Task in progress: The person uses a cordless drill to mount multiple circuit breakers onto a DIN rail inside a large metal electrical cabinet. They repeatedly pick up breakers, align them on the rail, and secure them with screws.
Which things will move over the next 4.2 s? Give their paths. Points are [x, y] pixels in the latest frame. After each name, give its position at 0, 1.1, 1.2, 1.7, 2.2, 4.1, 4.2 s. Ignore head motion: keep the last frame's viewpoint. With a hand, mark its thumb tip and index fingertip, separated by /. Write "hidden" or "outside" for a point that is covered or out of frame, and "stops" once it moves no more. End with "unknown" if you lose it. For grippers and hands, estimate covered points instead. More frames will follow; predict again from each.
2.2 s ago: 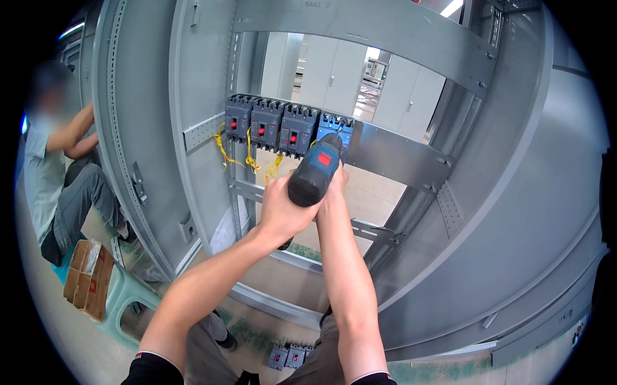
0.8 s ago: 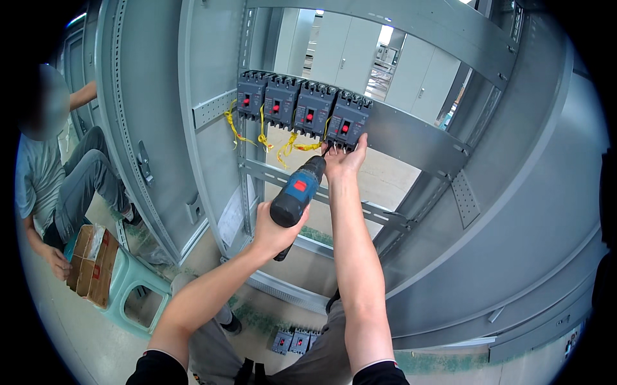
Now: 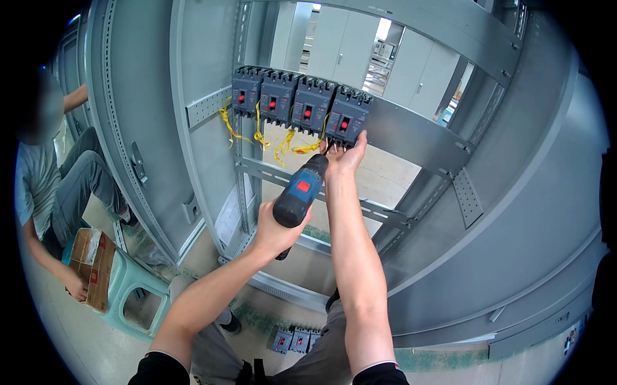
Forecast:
blue and black cordless drill: [300, 193] [312, 197] [313, 196] [311, 196] [311, 199] [331, 149] [330, 144]
left hand: [309, 209]/[300, 210] [311, 212]/[304, 205] [312, 211]/[305, 206] [310, 218]/[305, 207] [313, 212]/[306, 208] [338, 166]/[333, 158] [338, 163]/[332, 155]

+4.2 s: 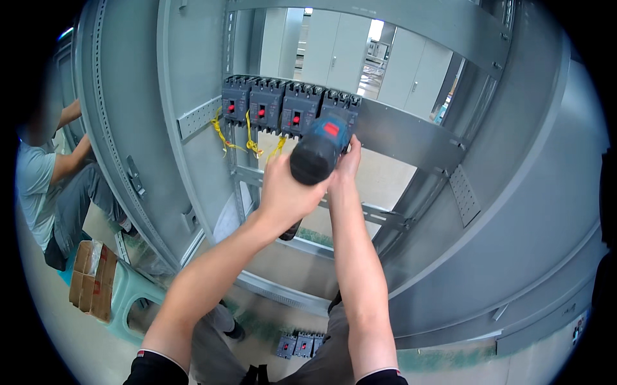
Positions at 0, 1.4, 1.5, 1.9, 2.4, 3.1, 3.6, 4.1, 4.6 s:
blue and black cordless drill: [320, 149] [171, 298] [170, 299] [172, 297] [171, 305] [190, 299] [203, 298] [202, 296] [249, 238]
gray circuit breaker with red switch: [286, 345] [286, 345] [286, 345] [286, 345] [287, 347] [330, 342] [408, 322] [387, 139] [371, 130]
left hand: [328, 168]/[323, 160] [155, 290]/[172, 293] [154, 292]/[172, 294] [155, 291]/[174, 294] [155, 294]/[175, 299] [178, 293]/[195, 298] [196, 295]/[212, 298] [198, 288]/[212, 291] [264, 251]/[261, 247]
right hand: [351, 134]/[333, 131] [370, 286]/[365, 286] [374, 294]/[368, 294] [296, 357]/[296, 360] [302, 329]/[304, 332] [327, 381]/[323, 383] [417, 344]/[408, 335] [384, 145]/[381, 149] [369, 135]/[365, 141]

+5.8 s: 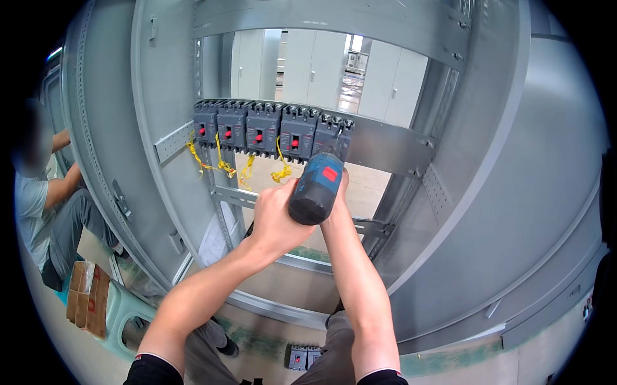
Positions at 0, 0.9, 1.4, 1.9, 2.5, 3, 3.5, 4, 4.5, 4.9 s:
blue and black cordless drill: [317, 187] [328, 183] [334, 173] [291, 225] [296, 223] [300, 221] [301, 222] [299, 226] [301, 223] [310, 220]
left hand: [317, 206]/[310, 194] [325, 205]/[316, 192] [332, 196]/[317, 188] [300, 248]/[293, 237] [300, 245]/[294, 233] [304, 243]/[298, 231] [302, 243]/[298, 232] [304, 246]/[298, 236] [306, 244]/[299, 234] [310, 239]/[302, 232]
right hand: [331, 150]/[324, 158] [338, 150]/[328, 157] [338, 145]/[327, 149] [360, 148]/[344, 148] stops

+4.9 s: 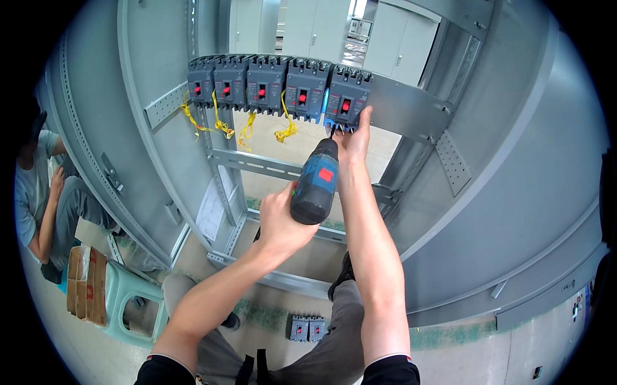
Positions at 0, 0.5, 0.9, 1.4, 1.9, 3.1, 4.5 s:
blue and black cordless drill: [316, 183] [319, 184] [316, 195] [347, 145] [350, 140] [178, 303] [211, 305]
left hand: [316, 204]/[307, 197] [316, 206]/[307, 192] [328, 217]/[317, 206] [348, 168]/[337, 155] [349, 163]/[333, 155] [174, 292]/[187, 298] [211, 293]/[220, 305]
right hand: [371, 108]/[350, 102] [371, 107]/[351, 102] [373, 109]/[353, 102] [368, 109]/[340, 105] [366, 108]/[337, 110] [307, 249]/[300, 252] [277, 372]/[281, 376]

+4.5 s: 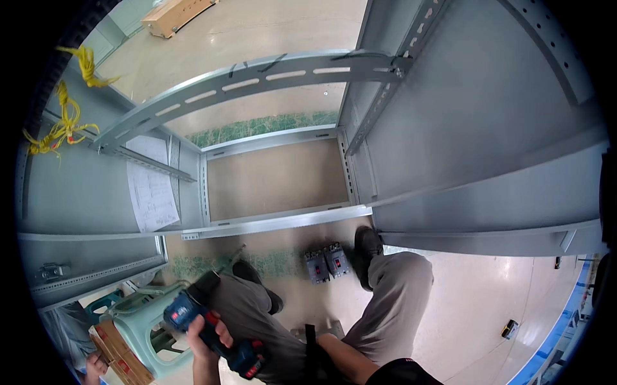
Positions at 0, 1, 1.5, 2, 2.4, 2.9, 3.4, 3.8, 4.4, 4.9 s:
blue and black cordless drill: [204, 325] [229, 363] [228, 368] [227, 368] [227, 372] [230, 361] [232, 352] [217, 348] hidden outside
gray circuit breaker with red switch: [316, 267] [316, 267] [316, 267] [323, 264] [319, 266] [286, 249] outside outside outside outside
left hand: [195, 314]/[214, 315] [219, 360]/[233, 352] [213, 369]/[232, 356] [217, 375]/[237, 362] [215, 379]/[235, 365] [218, 363]/[236, 353] [222, 350]/[239, 344] [226, 352]/[239, 345] unknown
right hand: [315, 322]/[321, 321] [311, 298]/[317, 292] [320, 278]/[320, 282] [324, 264]/[322, 271] [321, 268]/[322, 271] [292, 254]/[290, 252] outside outside outside outside

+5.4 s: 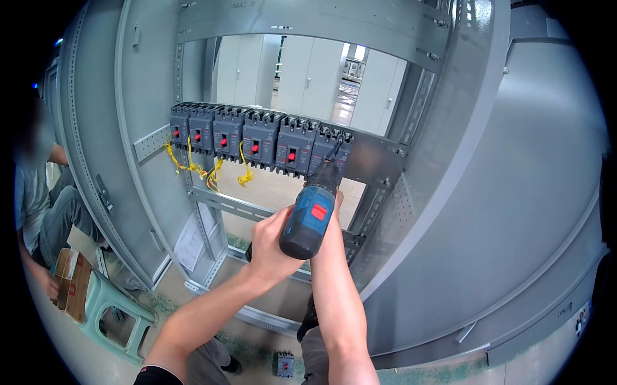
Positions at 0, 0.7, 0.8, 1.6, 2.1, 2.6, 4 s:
blue and black cordless drill: [311, 215] [318, 203] [314, 203] [320, 204] [316, 201] [326, 197] [263, 319]
gray circuit breaker with red switch: [331, 151] [334, 145] [331, 146] [336, 149] [334, 147] [333, 145] [323, 175]
left hand: [311, 232]/[306, 219] [316, 227]/[308, 210] [314, 226]/[307, 209] [319, 227]/[310, 214] [318, 225]/[310, 212] [325, 220]/[312, 206] [243, 344]/[234, 318]
right hand: [326, 167]/[314, 178] [331, 165]/[315, 174] [330, 163]/[314, 172] [330, 166]/[314, 176] [333, 166]/[316, 174] [327, 167]/[317, 172] [269, 276]/[258, 289]

